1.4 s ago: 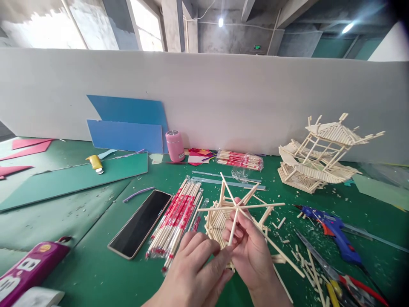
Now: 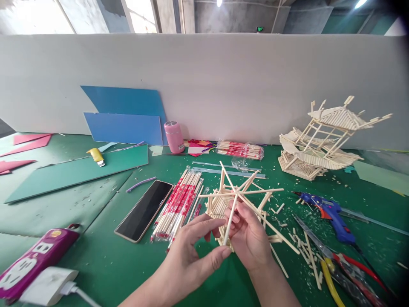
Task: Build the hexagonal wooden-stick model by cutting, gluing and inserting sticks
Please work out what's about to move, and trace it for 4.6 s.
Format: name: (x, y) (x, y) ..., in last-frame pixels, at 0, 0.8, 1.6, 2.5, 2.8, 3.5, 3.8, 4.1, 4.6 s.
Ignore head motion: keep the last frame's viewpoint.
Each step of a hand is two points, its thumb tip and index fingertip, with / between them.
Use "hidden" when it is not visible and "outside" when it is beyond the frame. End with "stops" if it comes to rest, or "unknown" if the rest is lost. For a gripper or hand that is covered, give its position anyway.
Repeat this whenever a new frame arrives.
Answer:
left hand: (229, 249)/(230, 225) (152, 233)/(154, 239) unknown
right hand: (237, 203)/(236, 199) (245, 247)/(241, 229) unknown

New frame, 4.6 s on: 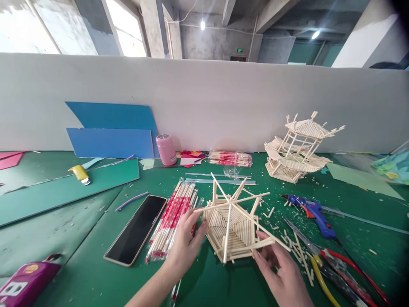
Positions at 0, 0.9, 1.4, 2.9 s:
left hand: (206, 222)/(209, 216) (223, 205)/(224, 211) (225, 206)/(224, 214) (215, 259)/(218, 238)
right hand: (257, 252)/(256, 235) (266, 222)/(256, 218) (234, 217)/(236, 225) (294, 228)/(289, 217)

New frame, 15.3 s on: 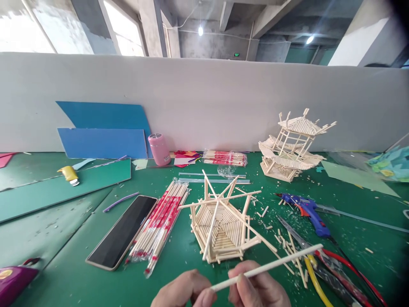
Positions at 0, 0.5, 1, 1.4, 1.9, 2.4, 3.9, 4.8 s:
long bare wooden stick: hidden hidden (290, 259) (288, 248) (283, 241) (277, 239) (271, 233) (272, 235)

